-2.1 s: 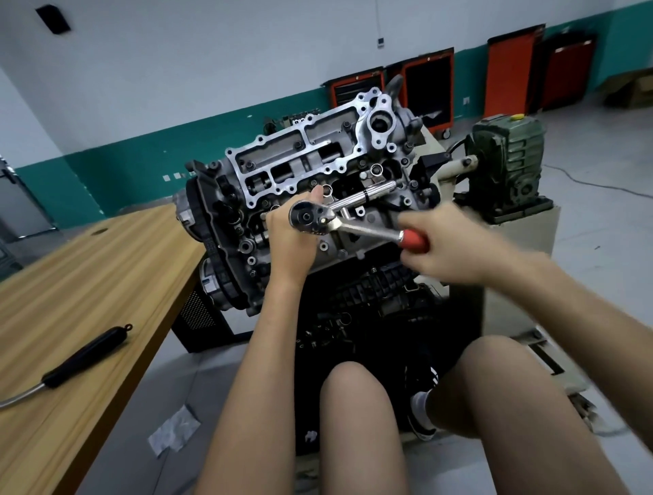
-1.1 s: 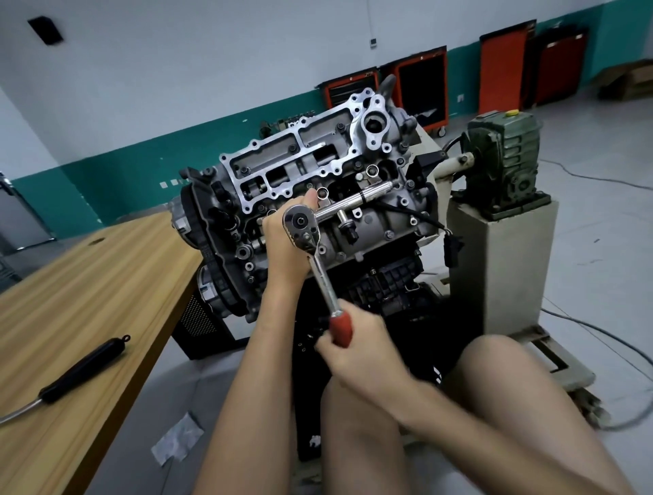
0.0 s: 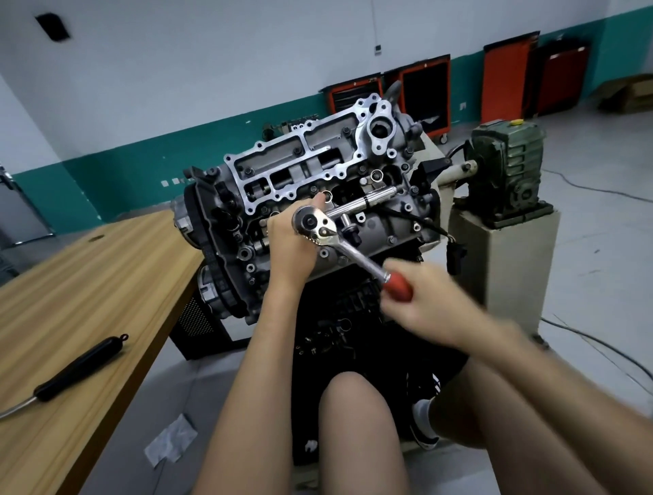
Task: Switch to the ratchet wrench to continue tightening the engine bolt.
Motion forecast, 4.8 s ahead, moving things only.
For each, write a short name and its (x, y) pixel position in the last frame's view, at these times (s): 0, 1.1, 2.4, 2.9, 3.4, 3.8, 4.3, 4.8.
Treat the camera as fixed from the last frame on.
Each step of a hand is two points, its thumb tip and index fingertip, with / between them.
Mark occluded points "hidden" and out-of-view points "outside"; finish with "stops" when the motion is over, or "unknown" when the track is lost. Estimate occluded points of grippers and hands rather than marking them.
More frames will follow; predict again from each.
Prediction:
red-handled ratchet wrench: (356, 256) (353, 257) (342, 268) (372, 216) (323, 283) (365, 218) (337, 276) (343, 269)
left hand: (321, 195)/(309, 234) (322, 195)/(311, 232) (316, 195)/(316, 230) (320, 201)/(319, 231) (322, 196)/(305, 230) (318, 202)/(320, 225) (321, 196)/(319, 230) (318, 193)/(316, 230)
right hand: (377, 295)/(394, 294) (381, 293)/(395, 292) (356, 314)/(374, 313) (408, 228)/(410, 222) (317, 343)/(334, 344) (412, 224)/(420, 220) (356, 323)/(369, 321) (358, 321)/(376, 321)

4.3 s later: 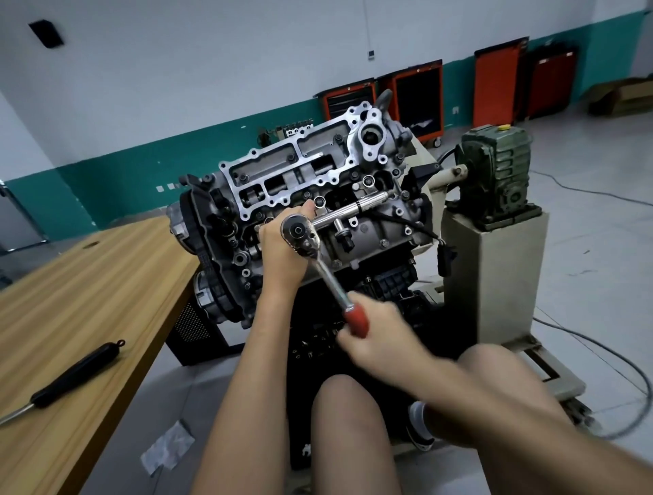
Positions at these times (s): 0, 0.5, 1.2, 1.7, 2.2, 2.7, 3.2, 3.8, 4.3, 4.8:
red-handled ratchet wrench: (330, 280) (336, 273) (358, 239) (353, 259) (326, 279) (360, 220) (313, 287) (326, 280) (362, 225) (325, 282)
right hand: (349, 325)/(361, 323) (351, 324)/(367, 323) (392, 272)/(401, 267) (381, 298)/(391, 294) (325, 337)/(339, 339) (404, 229)/(404, 226) (313, 348)/(328, 351) (328, 339)/(339, 343) (405, 235)/(406, 234) (341, 332)/(355, 334)

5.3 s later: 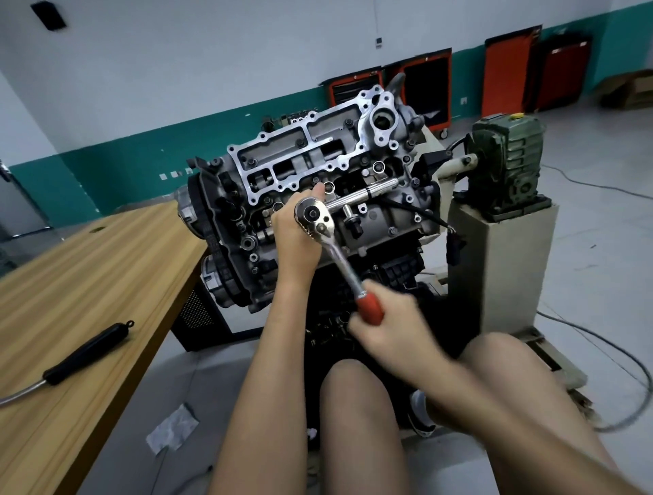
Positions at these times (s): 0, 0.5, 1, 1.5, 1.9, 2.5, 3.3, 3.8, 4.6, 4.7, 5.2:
red-handled ratchet wrench: (341, 262) (379, 207) (329, 271) (363, 240) (350, 254) (315, 270) (321, 270) (351, 245) (356, 251) (339, 267) (367, 215)
left hand: (325, 188)/(324, 221) (325, 185)/(317, 222) (322, 186)/(314, 220) (322, 186)/(320, 219) (323, 184)/(313, 220) (318, 183)/(305, 219) (320, 183)/(308, 220) (318, 185)/(312, 220) (322, 187)/(324, 218) (321, 184)/(316, 221) (323, 184)/(312, 223)
right hand: (352, 317)/(368, 319) (416, 226)/(416, 224) (324, 335)/(337, 337) (385, 285)/(396, 283) (380, 296)/(391, 296) (321, 336)/(332, 338) (331, 334)/(346, 335) (381, 288)/(393, 283) (386, 295)/(399, 293) (339, 326)/(353, 328) (415, 225)/(417, 222)

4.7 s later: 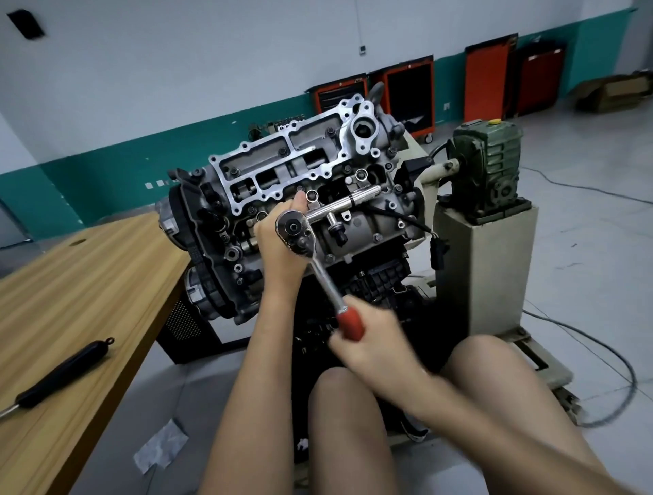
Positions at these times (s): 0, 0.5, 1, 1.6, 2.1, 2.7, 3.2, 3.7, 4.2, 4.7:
red-handled ratchet wrench: (322, 277) (350, 223) (324, 274) (301, 287) (342, 248) (354, 217) (311, 282) (324, 276) (352, 222) (320, 279)
right hand: (324, 336)/(337, 338) (397, 232)/(398, 230) (353, 319)/(362, 318) (296, 351)/(303, 354) (382, 277)/(389, 277) (403, 228)/(404, 227) (326, 344)/(337, 344) (330, 340)/(337, 340) (398, 240)/(400, 239) (332, 340)/(344, 339)

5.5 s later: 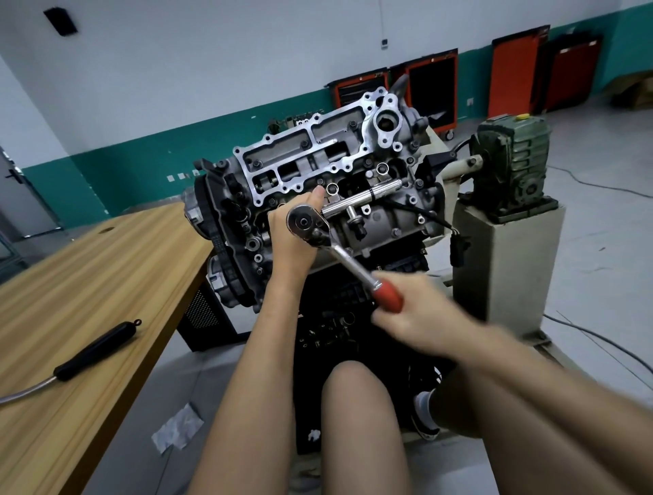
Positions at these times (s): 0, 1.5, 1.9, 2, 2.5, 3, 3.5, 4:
red-handled ratchet wrench: (347, 260) (325, 278) (372, 239) (352, 268) (376, 219) (340, 269) (352, 264) (378, 213)
left hand: (323, 191)/(307, 225) (323, 194)/(324, 222) (330, 190)/(324, 224) (329, 189)/(318, 221) (328, 189)/(318, 225) (323, 190)/(309, 227) (327, 188)/(319, 225) (328, 188)/(311, 223)
right hand: (377, 314)/(383, 312) (341, 337)/(355, 336) (401, 282)/(411, 280) (362, 326)/(380, 327) (418, 244)/(420, 245) (356, 326)/(370, 326) (360, 320)/(371, 321) (423, 229)/(425, 229)

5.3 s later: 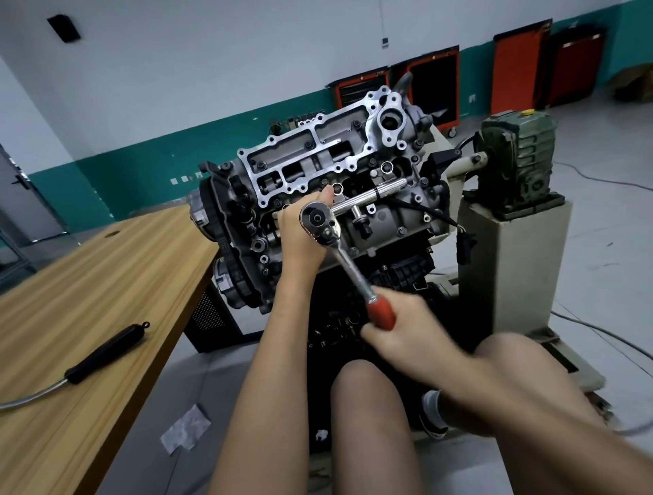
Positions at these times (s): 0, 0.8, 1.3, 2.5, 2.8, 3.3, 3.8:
red-handled ratchet wrench: (351, 268) (356, 263) (345, 274) (384, 224) (357, 269) (384, 221) (343, 270)
left hand: (330, 188)/(315, 222) (333, 190)/(312, 222) (332, 190)/(329, 227) (337, 189)/(318, 224) (336, 188)/(319, 225) (337, 187)/(320, 219) (333, 189)/(314, 225)
right hand: (374, 320)/(385, 319) (388, 308)/(398, 306) (346, 337)/(365, 339) (428, 243)/(431, 243) (356, 331)/(368, 333) (430, 241)/(431, 240) (367, 322)/(382, 322)

